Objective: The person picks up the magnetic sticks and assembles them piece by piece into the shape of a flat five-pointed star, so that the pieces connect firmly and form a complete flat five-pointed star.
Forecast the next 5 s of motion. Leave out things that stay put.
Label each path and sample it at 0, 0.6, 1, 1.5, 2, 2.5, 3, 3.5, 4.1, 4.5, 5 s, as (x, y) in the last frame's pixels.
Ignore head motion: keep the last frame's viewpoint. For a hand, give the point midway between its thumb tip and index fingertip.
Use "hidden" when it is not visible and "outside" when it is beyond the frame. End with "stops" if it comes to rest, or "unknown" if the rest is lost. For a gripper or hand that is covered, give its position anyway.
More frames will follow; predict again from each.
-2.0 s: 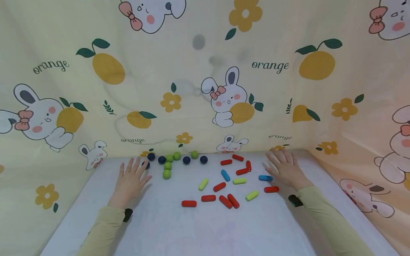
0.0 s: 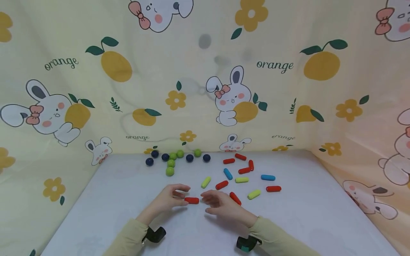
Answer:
red magnetic stick: (192, 201) (192, 200) (194, 202) (209, 220) (214, 222) (214, 222) (214, 222) stops
green magnetic ball: (170, 171) (170, 171) (170, 171) (170, 171) (170, 171) (170, 171) (170, 171) (171, 171) (178, 184) (194, 205) (201, 215)
left hand: (193, 195) (192, 199) (195, 202) (209, 219) (212, 221) (193, 191) (174, 169) (177, 171) (184, 183) (200, 203) (208, 213)
right hand: (207, 202) (199, 199) (201, 199) (215, 219) (220, 220) (220, 220) (220, 220) stops

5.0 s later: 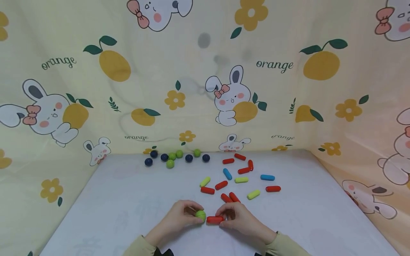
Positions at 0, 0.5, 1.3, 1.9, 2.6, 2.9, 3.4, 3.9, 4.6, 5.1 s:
red magnetic stick: (215, 220) (216, 220) (215, 221) (215, 222) (215, 223) (215, 221) (212, 220) (219, 209) stops
red magnetic stick: (226, 198) (226, 198) (226, 198) (225, 203) (211, 210) (210, 209) (207, 209) (209, 213) (214, 219) (216, 221)
green magnetic ball: (201, 215) (202, 217) (202, 217) (201, 218) (201, 217) (201, 217) (203, 220) (219, 224) (228, 221) (229, 221)
left hand: (208, 214) (209, 215) (208, 215) (208, 215) (207, 214) (207, 215) (209, 218) (216, 216) (206, 188) (205, 156)
right hand: (221, 218) (222, 217) (229, 198) (225, 204) (212, 210) (215, 205) (218, 225) (223, 222) (229, 219) (231, 220)

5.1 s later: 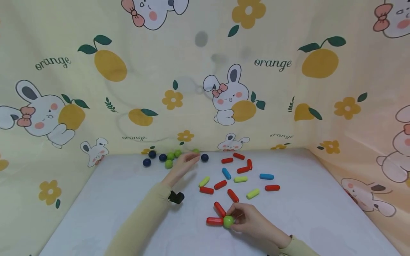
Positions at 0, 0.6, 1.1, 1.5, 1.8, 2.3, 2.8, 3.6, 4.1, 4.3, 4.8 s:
dark blue magnetic ball: (204, 158) (204, 158) (206, 161) (205, 164) (203, 169) (208, 192) (212, 200) stops
left hand: (203, 156) (210, 150) (211, 162) (211, 164) (209, 167) (212, 188) (216, 194) (193, 175) (168, 154) (168, 153) (177, 158)

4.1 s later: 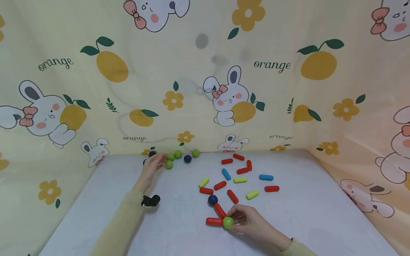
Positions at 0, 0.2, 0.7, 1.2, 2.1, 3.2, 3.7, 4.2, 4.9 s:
red magnetic stick: (214, 222) (214, 222) (214, 222) (214, 222) (214, 221) (209, 220) (202, 216) stops
green magnetic ball: (228, 223) (228, 222) (228, 223) (228, 223) (228, 223) (220, 228) (213, 227) stops
green magnetic ball: (168, 165) (168, 165) (171, 166) (176, 169) (196, 205) (198, 211) (192, 206) stops
dark blue magnetic ball: (213, 201) (213, 201) (213, 201) (213, 201) (213, 201) (218, 201) (227, 206) stops
left hand: (168, 154) (168, 154) (177, 158) (182, 168) (202, 202) (205, 209) (198, 205) stops

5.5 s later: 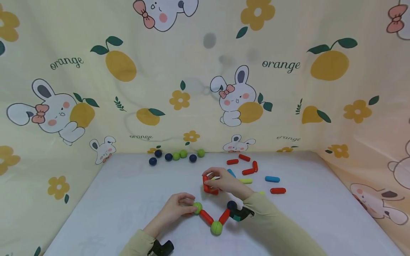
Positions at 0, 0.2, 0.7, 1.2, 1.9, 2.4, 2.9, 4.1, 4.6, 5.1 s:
red magnetic stick: (225, 217) (225, 217) (225, 217) (225, 217) (225, 217) (225, 217) (232, 212) hidden hidden hidden
red magnetic stick: (206, 217) (206, 217) (206, 217) (206, 217) (206, 217) (206, 217) (217, 221) (224, 226) (224, 227) hidden
red magnetic stick: (206, 183) (200, 187) (198, 194) (197, 195) (197, 195) (197, 195) (200, 202) (203, 208) stops
green magnetic ball: (217, 228) (217, 228) (217, 228) (217, 228) (217, 228) (217, 228) (230, 226) (238, 229) stops
green magnetic ball: (197, 208) (197, 207) (198, 208) (197, 208) (197, 209) (197, 210) (203, 216) (210, 222) stops
dark blue magnetic ball: (232, 206) (232, 206) (232, 206) (232, 206) (232, 206) (232, 206) (234, 200) stops
left hand: (201, 203) (200, 202) (200, 202) (201, 201) (201, 201) (201, 194) (203, 200) (198, 197) (161, 157) (150, 152)
right hand: (208, 179) (203, 182) (200, 188) (201, 188) (230, 188) (237, 201) (237, 199) (211, 212) stops

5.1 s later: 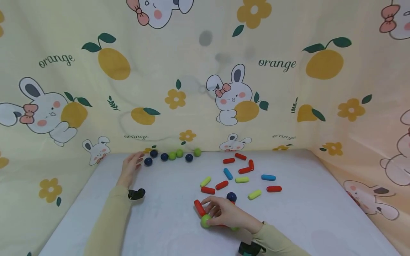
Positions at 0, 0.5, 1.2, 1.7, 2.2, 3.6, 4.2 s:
red magnetic stick: hidden hidden hidden hidden (221, 226) (211, 226) (211, 226)
green magnetic ball: (234, 229) (235, 229) (234, 229) (234, 229) (235, 228) (225, 231) (225, 231)
dark blue magnetic ball: (149, 161) (150, 161) (163, 169) (190, 193) (193, 198) (191, 196) (190, 196)
left hand: (146, 152) (155, 159) (168, 166) (195, 188) (200, 195) (195, 196) (195, 196)
right hand: (207, 212) (207, 212) (207, 212) (207, 212) (209, 210) (222, 193) (209, 190)

